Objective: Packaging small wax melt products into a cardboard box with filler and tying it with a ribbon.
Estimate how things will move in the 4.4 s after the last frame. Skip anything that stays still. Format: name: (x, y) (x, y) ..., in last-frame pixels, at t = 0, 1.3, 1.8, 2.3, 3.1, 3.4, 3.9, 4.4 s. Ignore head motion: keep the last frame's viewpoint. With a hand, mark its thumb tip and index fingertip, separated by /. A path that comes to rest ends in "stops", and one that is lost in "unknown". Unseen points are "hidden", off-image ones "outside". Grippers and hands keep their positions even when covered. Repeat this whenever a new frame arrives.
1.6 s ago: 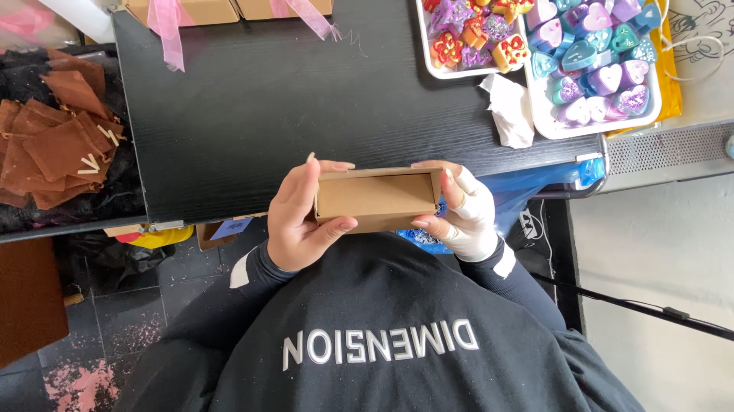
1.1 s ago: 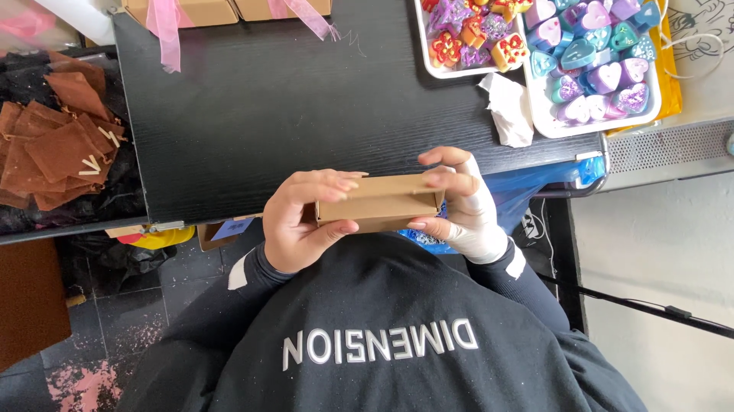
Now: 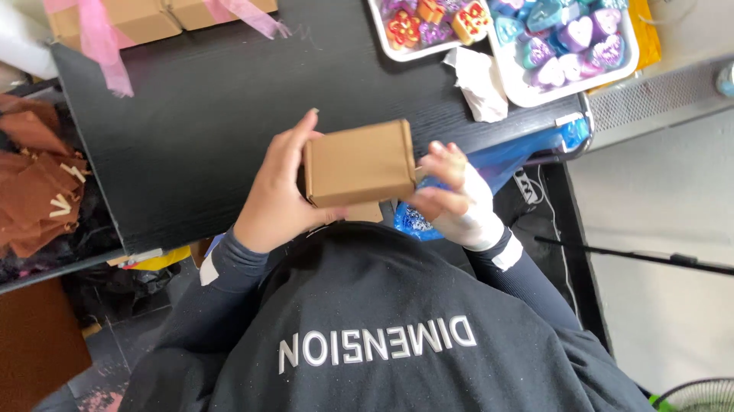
small brown cardboard box: (359, 164) (369, 135) (370, 128) (368, 124) (368, 124) (368, 124) (361, 127) (326, 168)
sheer pink ribbon: hidden (479, 179) (484, 184) (469, 190) (339, 194) (320, 191) (345, 205) (308, 231)
left hand: (352, 217)/(311, 113) (361, 184)/(332, 103) (364, 176)/(329, 95) (368, 184)/(346, 143) (191, 200)/(184, 143) (215, 207)/(210, 174) (334, 221)/(340, 216) (296, 193)/(326, 185)
right hand: (410, 200)/(425, 192) (466, 191)/(466, 187) (494, 177)/(499, 169) (487, 198)/(479, 178) (524, 170)/(516, 154) (480, 190)/(473, 173) (386, 165)/(383, 82) (343, 214)/(374, 147)

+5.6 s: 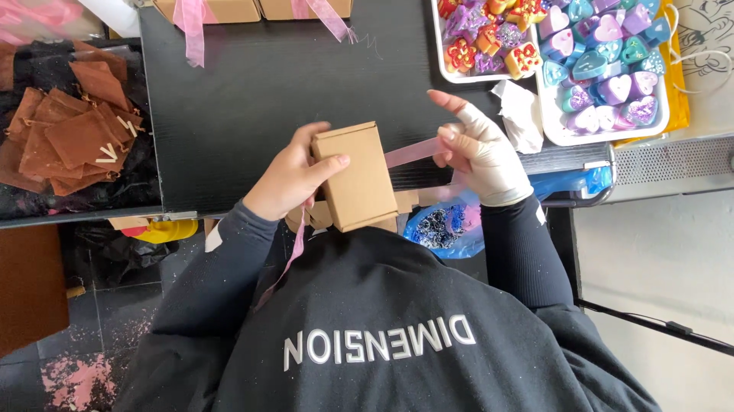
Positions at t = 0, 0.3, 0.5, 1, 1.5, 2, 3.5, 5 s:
small brown cardboard box: (356, 175) (345, 168) (344, 164) (344, 164) (344, 164) (344, 164) (359, 171) (360, 163)
sheer pink ribbon: (404, 154) (395, 157) (392, 157) (389, 164) (356, 173) (362, 169) (430, 163) (343, 179)
left hand: (342, 158)/(325, 128) (333, 158)/(270, 100) (313, 184)/(268, 103) (242, 185)/(259, 131) (370, 219)/(415, 158) (424, 240)/(446, 188) (399, 219)/(400, 155) (378, 155)/(366, 106)
right hand: (443, 130)/(434, 94) (444, 137)/(436, 100) (453, 133)/(440, 102) (464, 147)/(438, 128) (392, 190)/(381, 146) (402, 159)/(386, 161) (496, 130)/(504, 116) (381, 141)/(375, 101)

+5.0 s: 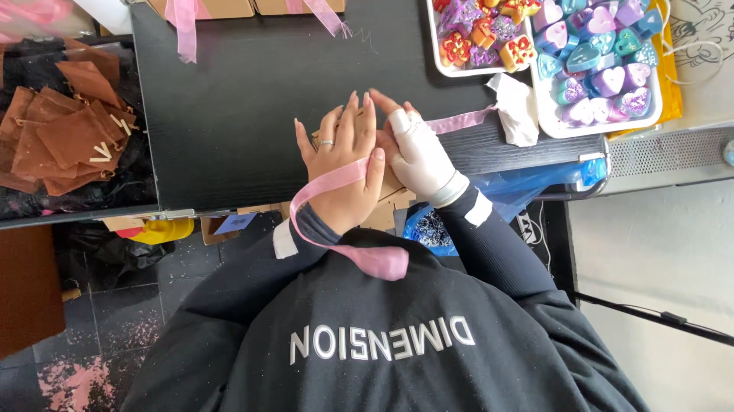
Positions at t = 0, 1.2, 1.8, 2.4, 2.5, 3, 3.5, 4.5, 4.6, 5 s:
small brown cardboard box: (361, 160) (408, 162) (417, 176) (455, 196) (459, 196) (467, 182) (414, 183) (388, 178) (386, 174) (383, 165)
sheer pink ribbon: (344, 176) (388, 164) (403, 178) (444, 201) (446, 201) (453, 190) (408, 188) (379, 182) (377, 177) (374, 166)
left hand: (380, 151)/(368, 102) (378, 148)/(393, 123) (377, 157)/(387, 122) (338, 216)/(350, 218) (329, 218)/(357, 216) (364, 171)/(384, 192) (369, 170)/(388, 163) (328, 133)/(380, 141) (331, 129)/(380, 143) (371, 158)/(357, 122)
right hand: (382, 137)/(376, 97) (435, 182)/(443, 197) (450, 190)/(446, 204) (502, 189)/(497, 201) (508, 190)/(502, 197) (521, 178)/(514, 181) (478, 181)/(469, 190) (447, 196)/(432, 193) (442, 191)/(429, 187) (431, 184)/(431, 187)

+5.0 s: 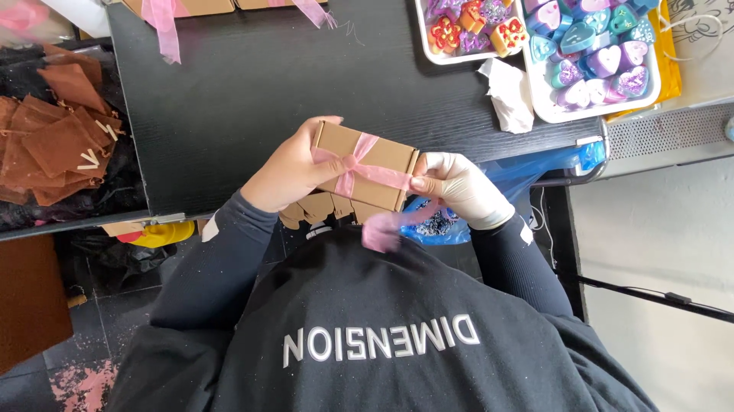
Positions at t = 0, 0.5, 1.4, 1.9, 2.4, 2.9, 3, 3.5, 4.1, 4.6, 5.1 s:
small brown cardboard box: (362, 165) (360, 156) (355, 156) (351, 160) (357, 162) (357, 155) (356, 156) (358, 161) (352, 129) (355, 165) (356, 170)
sheer pink ribbon: (354, 166) (356, 156) (350, 157) (346, 150) (348, 154) (352, 152) (351, 153) (356, 143) (355, 147) (359, 166) (358, 166)
left hand: (349, 159)/(335, 121) (356, 153)/(318, 106) (378, 204)/(388, 186) (287, 87)/(288, 83) (354, 156)/(336, 140) (350, 160)/(342, 152) (350, 160)/(344, 152) (357, 163)/(347, 156) (336, 130)/(330, 135) (368, 205)/(352, 165) (350, 206)/(304, 205)
right hand: (414, 180)/(414, 183) (404, 162)/(407, 163) (397, 163)/(393, 158) (398, 170)/(400, 167) (398, 172)/(401, 170) (409, 170)/(415, 166) (407, 167)/(414, 164) (368, 189)/(371, 157) (379, 207)/(391, 200) (415, 173)/(419, 198) (428, 163)/(417, 195)

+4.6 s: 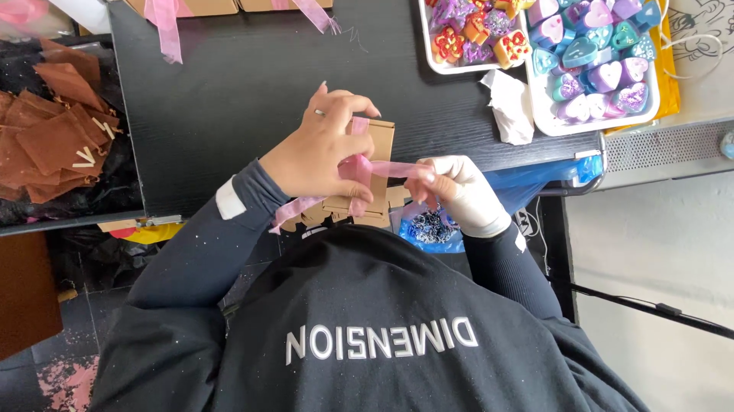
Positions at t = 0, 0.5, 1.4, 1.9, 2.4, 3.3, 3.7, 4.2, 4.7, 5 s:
small brown cardboard box: (359, 166) (359, 171) (379, 164) (377, 158) (373, 161) (375, 158) (383, 169) stops
sheer pink ribbon: (362, 167) (362, 167) (375, 167) (374, 157) (371, 161) (378, 160) (384, 169) stops
left hand: (370, 206)/(355, 166) (352, 206)/(306, 204) (308, 184)/(296, 194) (306, 158)/(287, 176) (348, 207)/(330, 204) (371, 165)/(381, 154) (380, 186)/(383, 184) (371, 176)/(384, 174) (378, 177)/(391, 168) (378, 176)/(380, 176)
right hand: (418, 176)/(421, 201) (431, 167)/(420, 198) (406, 171)/(400, 147) (403, 186)/(381, 152) (403, 189)/(377, 157) (400, 177)/(388, 155) (409, 167)/(398, 140) (422, 155)/(402, 150) (455, 130)/(441, 152) (450, 124)/(433, 150)

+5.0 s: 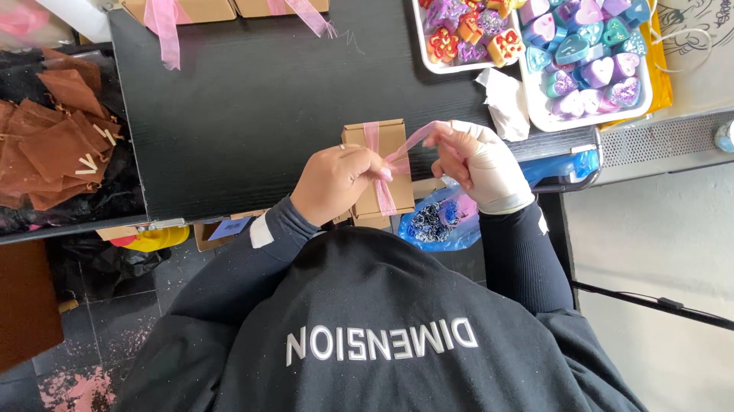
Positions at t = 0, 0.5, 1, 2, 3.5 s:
small brown cardboard box: (378, 169) (376, 165) (376, 163) (378, 178) (392, 179)
sheer pink ribbon: (388, 164) (376, 169) (378, 172) (383, 173) (387, 179)
left hand: (378, 175)/(380, 174) (382, 160)/(388, 105) (369, 161)/(384, 152) (377, 175)/(389, 171) (347, 171)/(328, 141)
right hand: (448, 121)/(432, 147) (358, 210)/(362, 212) (387, 211)/(408, 216) (398, 173)/(399, 167) (419, 172)/(426, 182)

